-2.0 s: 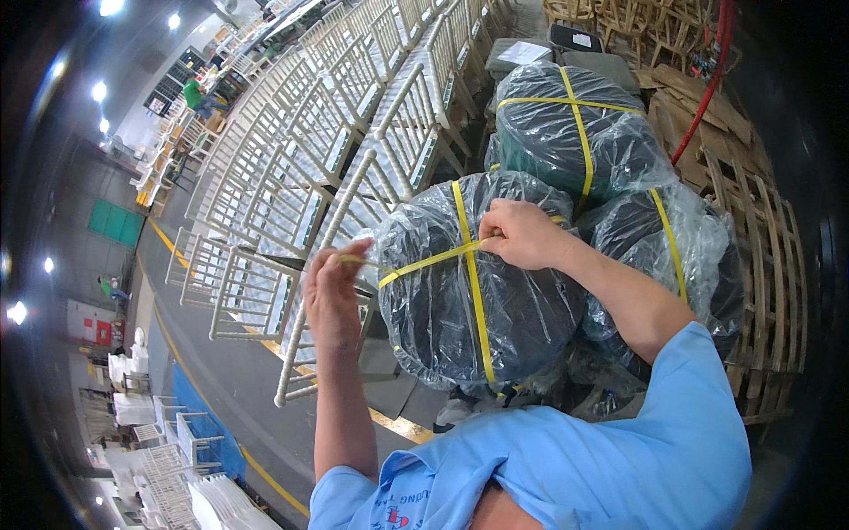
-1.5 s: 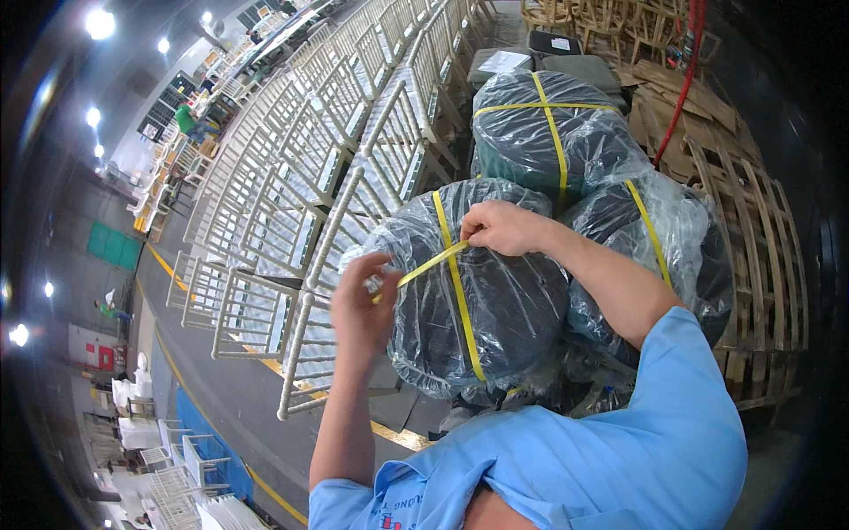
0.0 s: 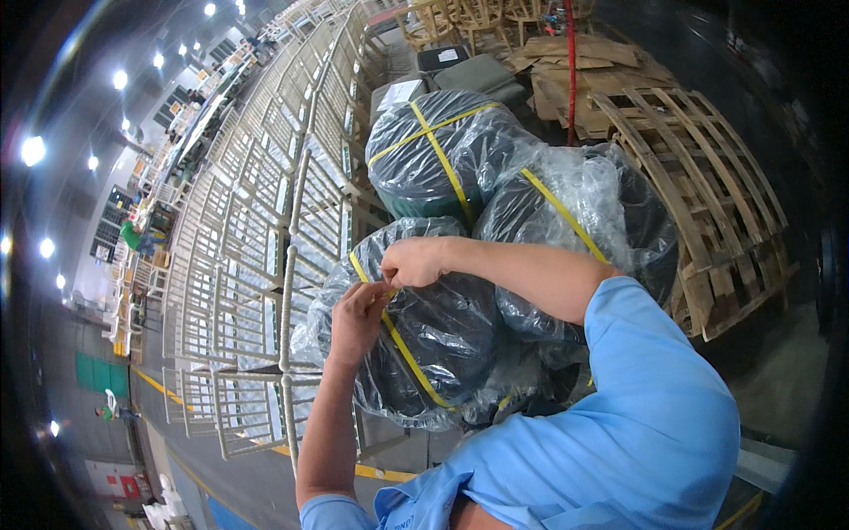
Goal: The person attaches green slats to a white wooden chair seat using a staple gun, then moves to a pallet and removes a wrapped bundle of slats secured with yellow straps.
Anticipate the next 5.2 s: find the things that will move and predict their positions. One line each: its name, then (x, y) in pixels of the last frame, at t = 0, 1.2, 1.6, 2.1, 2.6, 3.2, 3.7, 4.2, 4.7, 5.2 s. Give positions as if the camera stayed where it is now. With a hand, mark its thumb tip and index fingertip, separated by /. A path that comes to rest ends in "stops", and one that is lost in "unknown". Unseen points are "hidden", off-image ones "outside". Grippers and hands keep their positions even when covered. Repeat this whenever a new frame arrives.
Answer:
bundle of green and black webbing rolls: (418, 325) (418, 325) (418, 325) (418, 325) (418, 325) (418, 325) (418, 325) (421, 321) (427, 314) (400, 339)
yellow packing strap: (390, 288) (380, 299) (368, 311) (380, 297) (375, 301) (511, 166) (392, 269) (378, 277) stops
clear plastic wrap: (405, 318) (405, 318) (405, 318) (405, 318) (405, 318) (405, 318) (405, 318) (396, 313) (394, 308) (367, 341)
left hand: (381, 300)/(384, 288) (377, 307)/(373, 298) (326, 330)/(324, 331) (366, 312)/(360, 300) (368, 314)/(371, 307) (295, 430)/(298, 431) (322, 449)/(308, 447) (329, 340)/(345, 333) (370, 385)/(383, 362) (344, 385)/(355, 371)
right hand: (396, 288)/(392, 287) (395, 282)/(392, 280) (395, 283)/(394, 280) (392, 297)/(395, 282) (380, 295)/(382, 287) (495, 103)/(496, 103) (429, 262)/(432, 259) (431, 357)/(423, 330) (443, 226)/(452, 206) (399, 288)/(381, 262)

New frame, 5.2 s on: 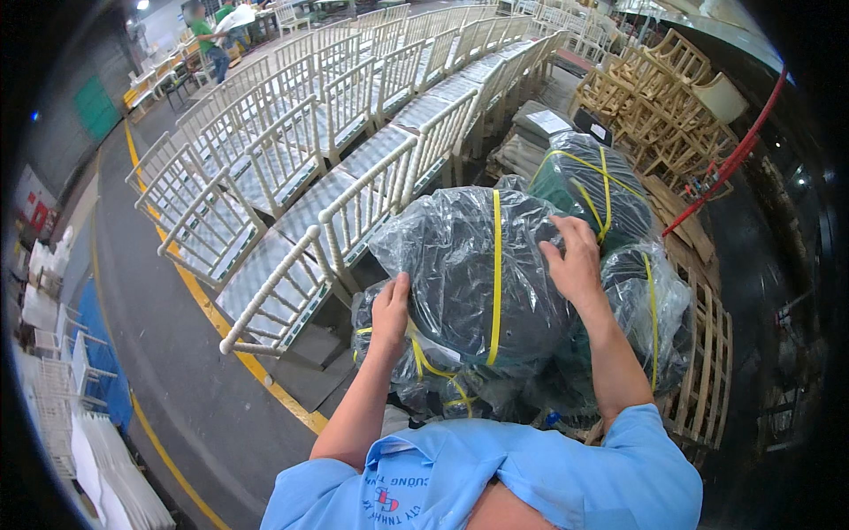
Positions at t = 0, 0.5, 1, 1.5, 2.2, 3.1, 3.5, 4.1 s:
bundle of green and black webbing rolls: (488, 281) (486, 288) (487, 298) (458, 292) (485, 295) (482, 283) (482, 290) (479, 291)
yellow packing strap: (497, 276) (497, 276) (497, 276) (497, 276) (497, 276) (497, 276) (493, 280) (491, 259)
clear plastic wrap: (478, 258) (468, 269) (451, 282) (398, 319) (504, 265) (498, 263) (499, 255) (497, 245)
left hand: (403, 276)/(407, 275) (404, 254)/(398, 255) (410, 254)/(406, 260) (373, 328)/(369, 324) (350, 436)/(334, 420) (434, 302)/(434, 303) (425, 311)/(415, 311) (434, 359)/(419, 349)
right hand: (545, 245)/(552, 218) (432, 272)/(427, 231) (442, 222)/(434, 208) (490, 180)/(481, 164) (476, 298)/(462, 262) (472, 370)/(469, 342) (493, 370)/(514, 354) (484, 325)/(486, 316)

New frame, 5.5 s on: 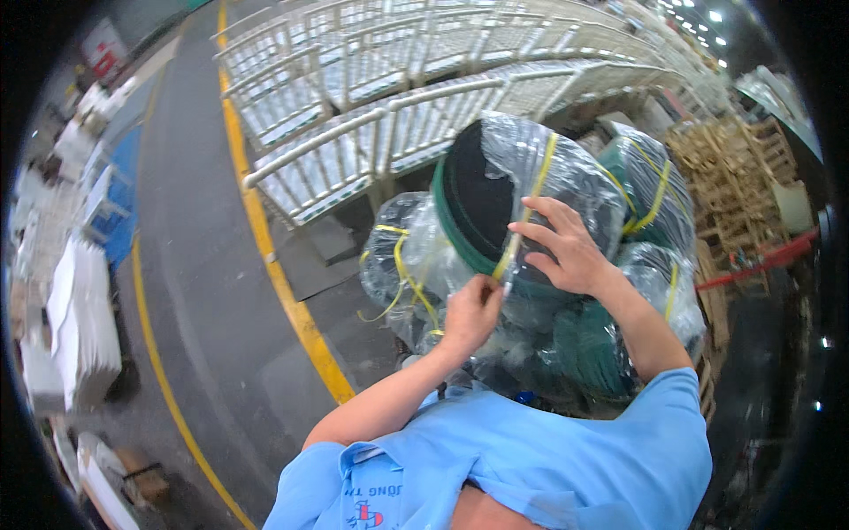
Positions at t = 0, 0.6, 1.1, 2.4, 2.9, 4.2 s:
bundle of green and black webbing rolls: (520, 212) (519, 217) (521, 221) (525, 229) (510, 220) (546, 220)
yellow packing strap: (527, 212) (542, 220) (534, 254) (575, 201) (576, 214) (576, 214)
clear plastic wrap: (560, 183) (559, 183) (561, 194) (576, 213) (562, 207) (592, 198)
left hand: (500, 289)/(495, 288) (537, 275)/(529, 267) (533, 289)/(524, 285) (536, 217)/(519, 187) (460, 172)/(435, 153) (511, 280)/(482, 217)
right hand: (537, 257)/(520, 231) (546, 248)/(541, 240) (543, 226)/(543, 220) (588, 157)/(591, 150) (583, 164)/(580, 158) (590, 269)/(580, 257)

